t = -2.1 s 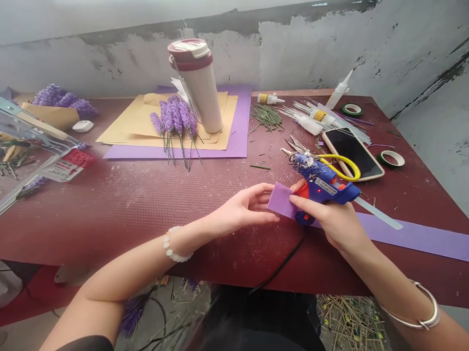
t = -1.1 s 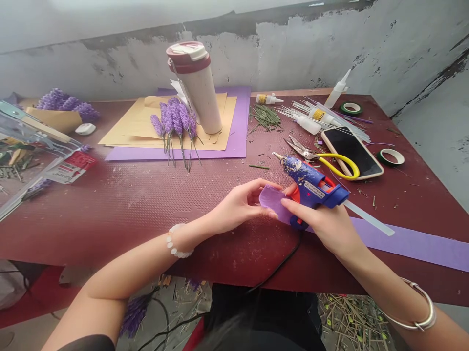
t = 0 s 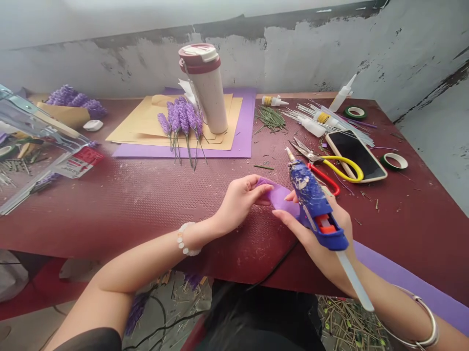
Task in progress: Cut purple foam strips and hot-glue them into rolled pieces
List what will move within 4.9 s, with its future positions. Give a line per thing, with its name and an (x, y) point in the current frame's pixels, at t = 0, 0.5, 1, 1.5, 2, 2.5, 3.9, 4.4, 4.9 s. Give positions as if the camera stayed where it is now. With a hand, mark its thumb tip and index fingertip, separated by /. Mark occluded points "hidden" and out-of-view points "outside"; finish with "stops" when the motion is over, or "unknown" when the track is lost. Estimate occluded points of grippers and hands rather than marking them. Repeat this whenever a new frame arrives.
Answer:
blue hot glue gun: (315, 205) (296, 188) (311, 186) (320, 189) (330, 194) (326, 194) (322, 202) stops
long purple foam strip: (368, 257) (365, 257) (364, 260) (366, 262) (376, 264) (379, 264) (372, 257) (373, 255) (371, 253)
left hand: (277, 186)/(272, 190) (282, 180)/(272, 190) (280, 192)/(273, 198) (279, 192)/(279, 198) (278, 198)/(282, 201) (281, 198)/(281, 203) (278, 199)/(279, 197) (286, 210)/(284, 190) (282, 208)/(283, 206)
right hand: (280, 206)/(292, 204) (273, 194)/(281, 194) (279, 187)/(283, 192) (280, 189)/(288, 188) (284, 194)/(289, 194) (284, 195)/(290, 200) (291, 198)/(293, 198) (292, 200)/(292, 200) (287, 203)/(288, 197)

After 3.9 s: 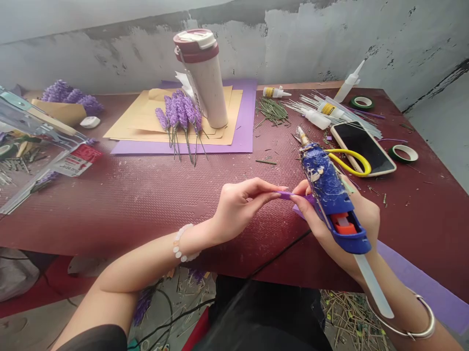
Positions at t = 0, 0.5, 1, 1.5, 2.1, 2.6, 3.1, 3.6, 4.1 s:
blue hot glue gun: (330, 197) (329, 199) (326, 198) (326, 201) (383, 219) (361, 211) (360, 207) (406, 215) hidden
long purple foam strip: (385, 255) (385, 253) (383, 252) (384, 252) (328, 223) (318, 222) (320, 221) (332, 213) (327, 201)
left hand: (282, 195)/(283, 193) (291, 206)/(288, 185) (286, 204)/(287, 202) (292, 212)/(295, 197) (271, 174)/(273, 173) (241, 183)/(244, 182) (248, 188)/(250, 187) (265, 193)/(264, 193) (265, 192)/(266, 191)
right hand: (296, 193)/(297, 194) (297, 196)/(297, 195) (292, 199)/(292, 193) (290, 201)/(298, 201) (331, 210)/(331, 213) (322, 215)/(324, 207) (325, 214)/(331, 209) (345, 211)/(353, 213) unknown

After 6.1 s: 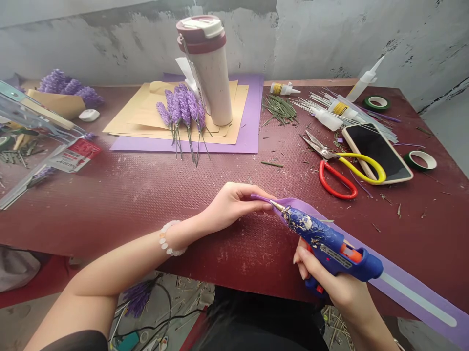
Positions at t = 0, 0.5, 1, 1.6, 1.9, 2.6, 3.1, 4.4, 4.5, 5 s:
blue hot glue gun: (330, 248) (329, 251) (330, 253) (333, 255) (334, 256) (336, 257) (340, 259) (343, 260) (343, 260) (353, 263)
long purple foam strip: (359, 247) (363, 251) (365, 253) (366, 253) (365, 253) (366, 254) (369, 255) (372, 257) (372, 257) (379, 259)
right hand: (294, 245)/(299, 261) (295, 245)/(303, 272) (295, 246)/(304, 273) (296, 250)/(306, 277) (298, 248)/(311, 279) (301, 248)/(311, 279) (303, 249)/(313, 280) (306, 249)/(315, 281) (306, 249)/(315, 281) (311, 250)/(319, 284)

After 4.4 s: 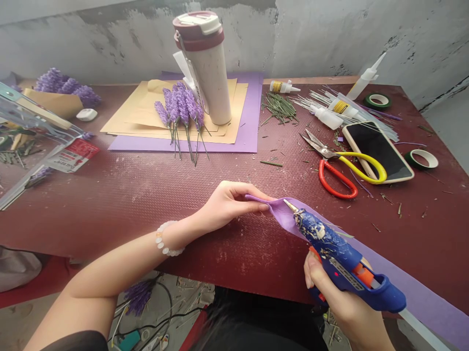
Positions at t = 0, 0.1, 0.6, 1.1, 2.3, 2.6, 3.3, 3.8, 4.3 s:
blue hot glue gun: (343, 261) (343, 261) (353, 264) (392, 272) (350, 238) (346, 235) (333, 237) (346, 232) (333, 236)
long purple foam strip: (372, 258) (372, 258) (379, 260) (321, 222) (317, 227) (312, 231) (383, 284) (309, 257) (303, 252)
left hand: (271, 212)/(275, 202) (271, 212)/(274, 202) (270, 208)/(273, 200) (270, 198)/(269, 197) (272, 209)/(275, 205) (272, 214)/(276, 209) (272, 218)/(277, 215) (274, 216)/(271, 218) (276, 219)/(278, 211)
right hand: (306, 250)/(314, 282) (306, 250)/(315, 282) (310, 251)/(319, 285) (333, 245)/(323, 256) (293, 227)/(304, 213) (294, 229)/(305, 226) (304, 236)/(304, 234) (310, 227)/(314, 235) (307, 232)/(307, 242)

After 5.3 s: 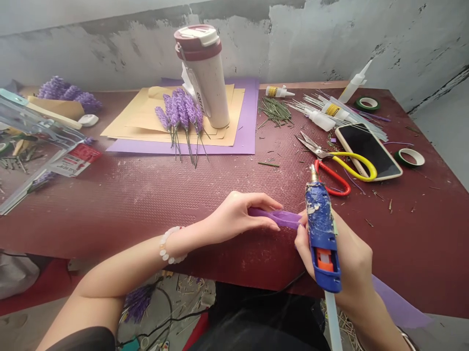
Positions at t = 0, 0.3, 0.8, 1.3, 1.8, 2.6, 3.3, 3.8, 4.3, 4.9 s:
blue hot glue gun: (321, 234) (316, 230) (323, 221) (324, 217) (324, 216) (375, 232) (349, 220) (340, 228) (364, 212) (356, 226)
long purple foam strip: (292, 220) (291, 218) (299, 228) (299, 230) (297, 229) (312, 241) (326, 251) (310, 234) (326, 217) (371, 203)
left hand: (278, 228)/(280, 211) (275, 219)/(279, 215) (273, 218)/(276, 220) (272, 218)/(278, 216) (275, 221)/(276, 221) (265, 205)/(264, 209) (257, 190)/(258, 193) (260, 186)/(261, 189) (265, 201)/(267, 206) (268, 201)/(275, 198)
right hand: (308, 228)/(299, 227) (307, 226)/(298, 226) (291, 222)/(296, 222) (292, 223)/(297, 221) (289, 223)/(296, 222) (318, 224)/(328, 217) (314, 226)/(314, 213) (310, 230)/(305, 217) (334, 215)/(332, 196) (320, 220)/(319, 222)

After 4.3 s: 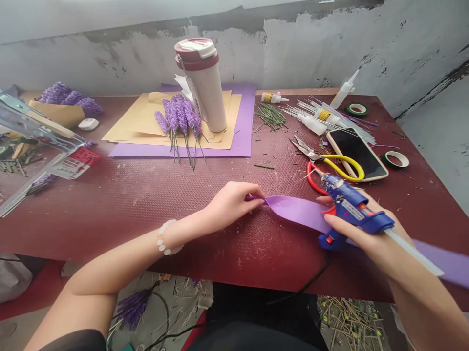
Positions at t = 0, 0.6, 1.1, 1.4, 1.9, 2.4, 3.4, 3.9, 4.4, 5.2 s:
blue hot glue gun: (350, 210) (341, 222) (338, 221) (339, 230) (317, 241) (316, 241) (314, 246) (316, 245) (323, 245) (325, 246)
long purple foam strip: (317, 215) (357, 202) (356, 203) (357, 205) (350, 204) (346, 205) (348, 210) stops
left hand: (261, 202)/(262, 206) (263, 201)/(270, 198) (268, 204)/(269, 178) (269, 206)/(274, 185) (263, 202)/(272, 197) (272, 205)/(275, 199) (269, 207)/(270, 208) (272, 209)/(276, 207) stops
right hand: (323, 213)/(322, 196) (310, 218)/(309, 219) (305, 217)/(310, 223) (307, 223)/(301, 223) (292, 237)/(290, 254) (291, 238)/(289, 260) (283, 242)/(294, 263) (286, 240)/(295, 267) (290, 239)/(302, 270) (291, 241)/(309, 274)

